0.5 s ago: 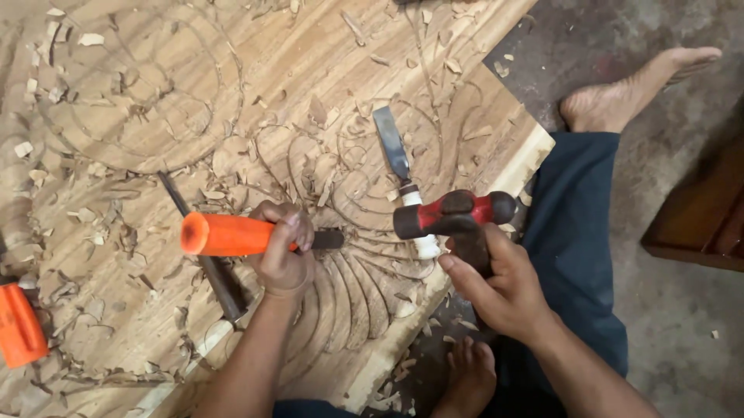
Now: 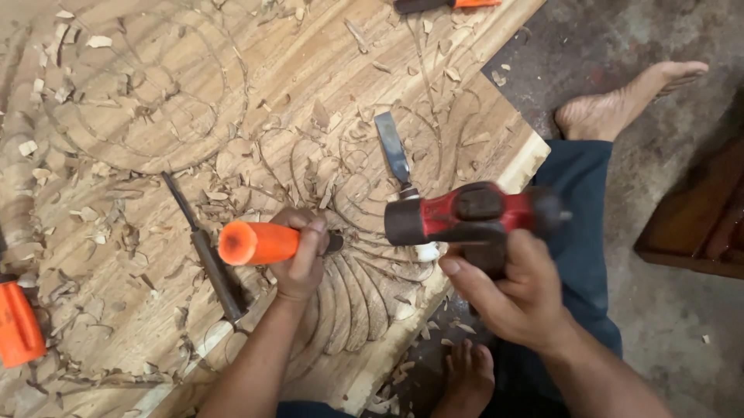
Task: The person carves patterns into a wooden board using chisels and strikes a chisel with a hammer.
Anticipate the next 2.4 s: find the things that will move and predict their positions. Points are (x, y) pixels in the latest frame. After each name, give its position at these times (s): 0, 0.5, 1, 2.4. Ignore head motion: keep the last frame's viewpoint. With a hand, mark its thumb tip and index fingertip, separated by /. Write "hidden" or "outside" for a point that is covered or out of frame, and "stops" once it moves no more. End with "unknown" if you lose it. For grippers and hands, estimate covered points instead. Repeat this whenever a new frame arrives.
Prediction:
orange-handled chisel: (273, 243) (279, 237) (286, 231) (326, 214)
red and black ball-peen hammer: (478, 218) (261, 276) (429, 207) (314, 225)
left hand: (315, 223)/(304, 233) (332, 236)/(328, 229) (336, 208)/(324, 214) (308, 211)/(297, 210)
right hand: (451, 265)/(460, 247) (333, 263)/(332, 224) (423, 258)/(430, 234) (372, 248)/(375, 215)

